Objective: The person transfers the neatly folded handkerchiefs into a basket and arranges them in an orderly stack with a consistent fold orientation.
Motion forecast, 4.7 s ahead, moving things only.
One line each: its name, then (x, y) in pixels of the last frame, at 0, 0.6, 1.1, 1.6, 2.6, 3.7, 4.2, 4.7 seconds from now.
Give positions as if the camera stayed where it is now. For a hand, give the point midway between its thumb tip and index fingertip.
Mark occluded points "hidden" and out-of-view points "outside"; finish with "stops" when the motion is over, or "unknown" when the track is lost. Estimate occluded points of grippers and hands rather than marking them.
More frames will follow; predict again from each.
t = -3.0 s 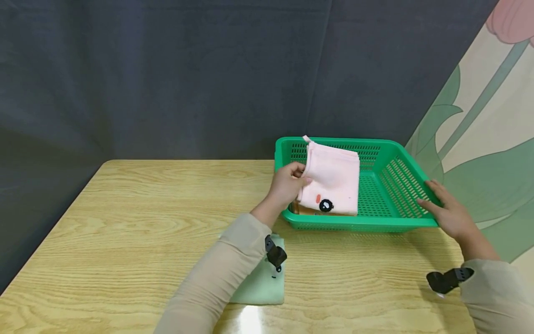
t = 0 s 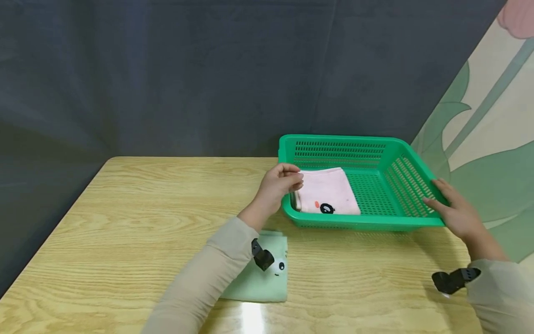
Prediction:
light green folded handkerchief: (256, 274) (256, 274) (256, 274) (256, 274) (256, 274) (254, 264) stops
left hand: (307, 173) (286, 182) (266, 198) (251, 217) (244, 236) (245, 235) (249, 230) (252, 227)

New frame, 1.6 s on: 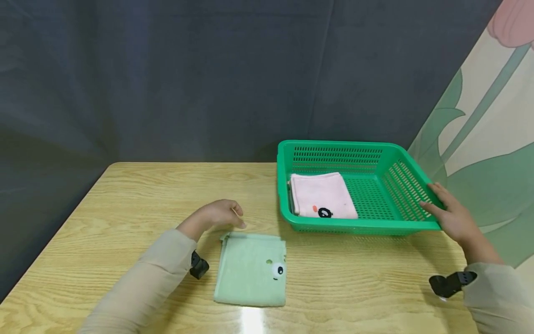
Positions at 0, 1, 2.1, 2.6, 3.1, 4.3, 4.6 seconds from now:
light green folded handkerchief: (251, 269) (251, 269) (252, 267) (253, 265) (254, 265) (258, 261) (261, 258)
left hand: (250, 220) (243, 240) (244, 238) (248, 234) (251, 231) (253, 224) (254, 222)

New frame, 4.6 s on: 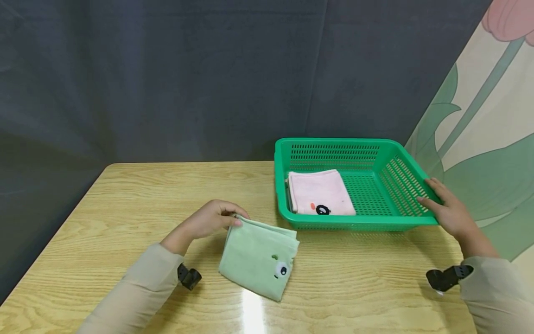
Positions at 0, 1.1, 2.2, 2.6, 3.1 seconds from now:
light green folded handkerchief: (259, 257) (273, 240) (293, 216) (299, 204) hidden
left hand: (252, 221) (258, 208) (271, 181) (277, 172) unknown

